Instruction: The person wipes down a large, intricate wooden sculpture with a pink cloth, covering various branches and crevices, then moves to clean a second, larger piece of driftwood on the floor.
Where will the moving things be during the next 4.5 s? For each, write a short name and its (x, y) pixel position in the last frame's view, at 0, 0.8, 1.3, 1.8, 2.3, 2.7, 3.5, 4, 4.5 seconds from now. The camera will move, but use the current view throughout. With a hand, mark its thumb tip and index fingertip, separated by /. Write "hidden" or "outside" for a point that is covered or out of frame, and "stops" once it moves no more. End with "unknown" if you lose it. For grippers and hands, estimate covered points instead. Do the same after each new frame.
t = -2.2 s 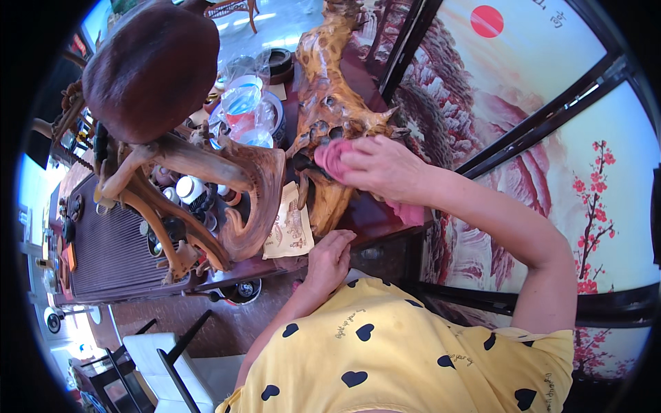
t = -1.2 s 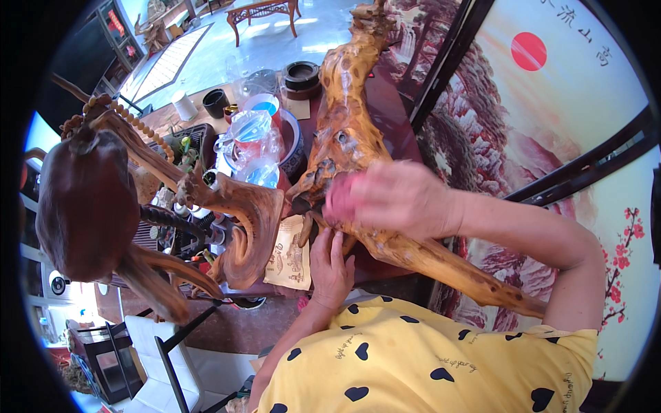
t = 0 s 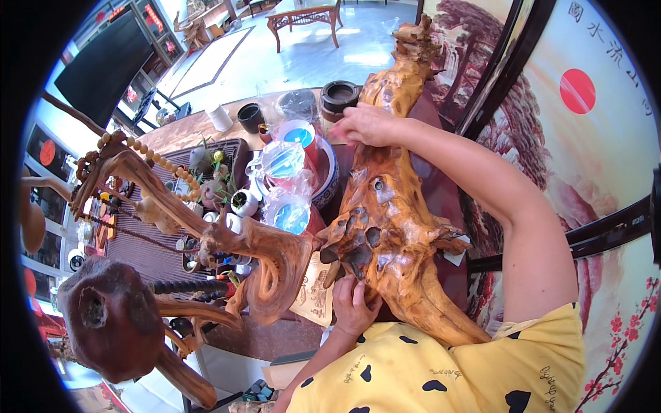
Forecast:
pink cloth: (337, 135) (367, 83) (373, 81) (339, 132) (372, 134) (441, 106) (425, 170) (451, 208) (455, 305)
left hand: (376, 294)/(364, 281) (375, 294)/(362, 281) (375, 295)/(361, 281) (374, 295)/(358, 282) (371, 296)/(358, 284) (373, 294)/(358, 282) (378, 285)/(365, 272) (326, 336)/(324, 330) (299, 357)/(298, 355)
right hand: (348, 142)/(345, 137) (373, 104)/(369, 101) (370, 83)/(365, 79) (345, 126)/(336, 126) (385, 150)/(376, 147) (449, 92)/(443, 86) (416, 149)/(410, 154) (437, 194)/(423, 186) (471, 321)/(454, 311)

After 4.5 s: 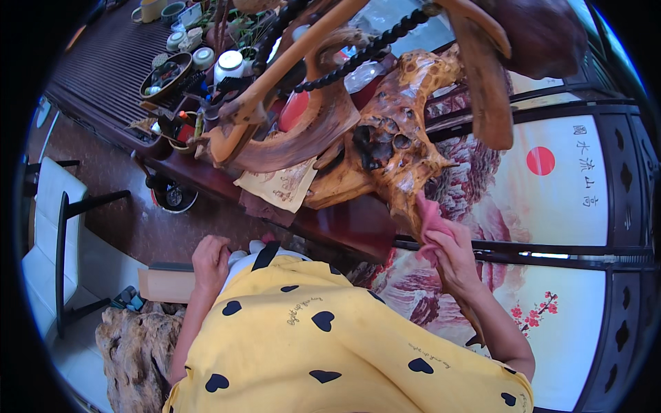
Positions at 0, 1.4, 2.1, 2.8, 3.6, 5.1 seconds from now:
pink cloth: (432, 227) (312, 223) (344, 227) (372, 231) (361, 190) (391, 171)
left hand: (224, 249)/(226, 245) (210, 253)/(214, 248) (239, 273)/(241, 271) (233, 301)/(235, 297) (255, 303)/(258, 300) (256, 302)/(260, 297)
right hand: (438, 247)/(431, 231) (313, 230)/(312, 208) (308, 201)/(308, 184) (361, 244)/(364, 230) (354, 208)/(354, 205) (369, 178)/(385, 167)

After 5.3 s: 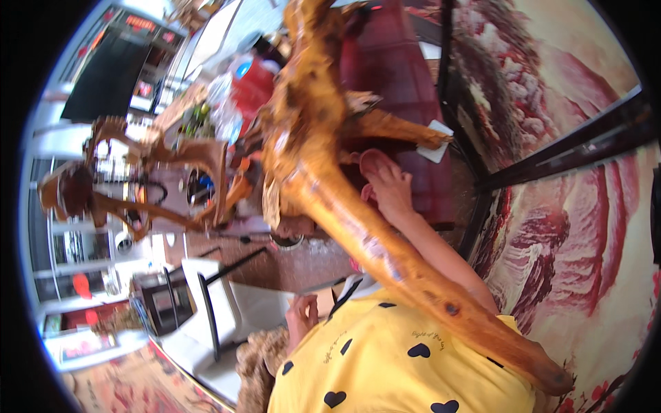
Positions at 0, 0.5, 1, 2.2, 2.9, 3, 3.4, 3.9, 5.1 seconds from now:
pink cloth: (376, 167) (339, 208) (394, 202) (352, 253) (293, 350) (292, 354) (278, 379) (283, 378) (297, 374)
left hand: (312, 302)/(313, 298) (322, 314)/(320, 310) (331, 335)/(330, 331) (363, 335)/(362, 332) (289, 349)/(286, 346) (291, 355)/(288, 354) (287, 379)/(273, 382) (285, 380)/(278, 384) (302, 379)/(294, 386)
right hand: (372, 190)/(367, 171) (347, 231)/(334, 220) (401, 220)/(389, 211) (351, 255)/(343, 248) (281, 349)/(282, 342) (283, 353)/(281, 344) (281, 326)/(275, 328) (268, 298)/(267, 302) (261, 254)/(258, 256)

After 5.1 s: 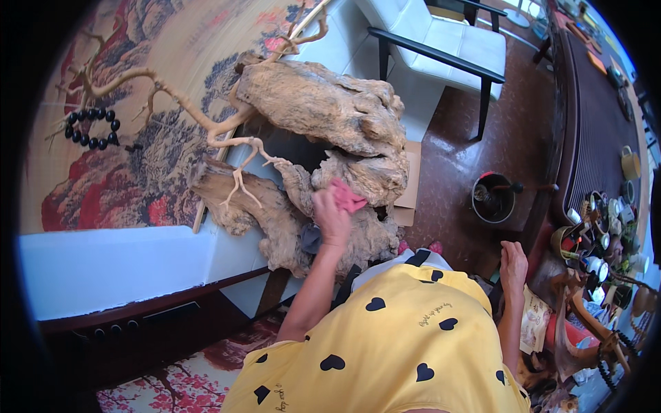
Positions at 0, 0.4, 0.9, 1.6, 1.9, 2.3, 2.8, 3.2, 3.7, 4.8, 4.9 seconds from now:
pink cloth: (346, 197) (290, 180) (294, 229) (345, 255) (361, 263) (373, 252) (216, 219) (217, 190) (302, 249) (267, 245) (240, 245)
left hand: (337, 201)/(329, 186) (291, 183)/(280, 176) (298, 232)/(284, 230) (369, 241)/(368, 235) (359, 272)/(364, 263) (378, 267)/(379, 265) (221, 221)/(210, 224) (230, 190)/(223, 194) (311, 254)/(306, 249) (260, 252)/(257, 252) (238, 249)/(234, 251)
right hand: (504, 250)/(504, 243) (489, 246)/(487, 239) (481, 247)/(478, 240) (483, 243)/(479, 236) (480, 243)/(475, 236) (446, 230)/(439, 225) (453, 236)/(446, 231) (458, 248)/(453, 243) (457, 236)/(452, 230) (469, 245)/(462, 238) (470, 247)/(464, 240)

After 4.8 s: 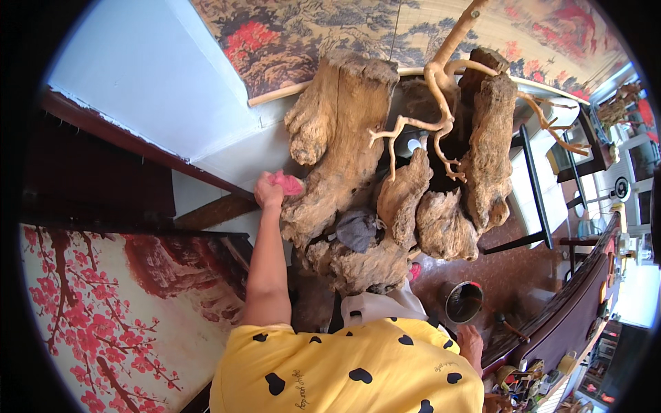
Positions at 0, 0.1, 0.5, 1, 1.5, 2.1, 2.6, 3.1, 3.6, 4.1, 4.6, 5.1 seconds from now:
pink cloth: (287, 184) (278, 165) (337, 114) (317, 129) (285, 140) (310, 144) (293, 193) (273, 214) (292, 232) (306, 223) (309, 215) (341, 185)
left hand: (274, 183)/(271, 181) (271, 166)/(266, 164) (339, 128)/(342, 118) (321, 135)/(307, 137) (280, 151)/(279, 142) (320, 166)/(321, 162) (282, 197)/(282, 187) (272, 201)/(272, 199) (298, 230)/(289, 232) (297, 222)/(299, 222) (306, 218)/(303, 221) (339, 174)/(328, 176)

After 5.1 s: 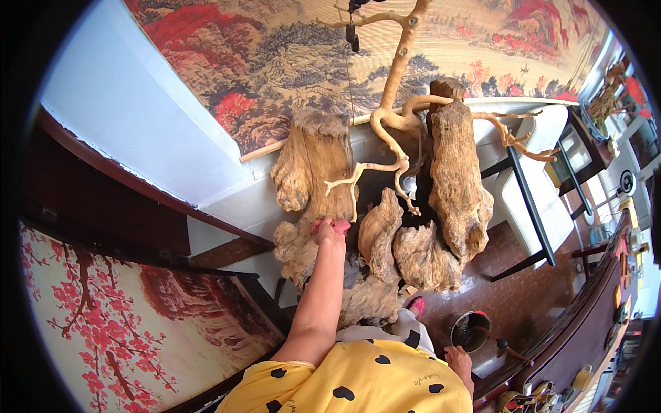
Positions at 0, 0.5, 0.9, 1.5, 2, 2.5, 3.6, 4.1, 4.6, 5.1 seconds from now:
pink cloth: (335, 226) (307, 166) (328, 132) (344, 194) (346, 217) (277, 260) (296, 231) (293, 282) (303, 283) (317, 309)
left hand: (332, 216)/(322, 218) (292, 163)/(294, 156) (324, 145)/(313, 144) (339, 201)/(341, 197) (348, 227)/(349, 223) (281, 270)/(274, 270) (281, 234)/(278, 227) (298, 279)/(291, 278) (304, 286)/(299, 283) (318, 307)/(314, 309)
right hand: (447, 356)/(447, 351) (447, 349)/(447, 344) (447, 348)/(447, 342) (449, 358)/(449, 352) (396, 264)/(387, 243) (375, 238)/(371, 224) (384, 237)/(376, 225) (384, 237)/(377, 227) (382, 234)/(374, 224) (379, 234)/(371, 227)

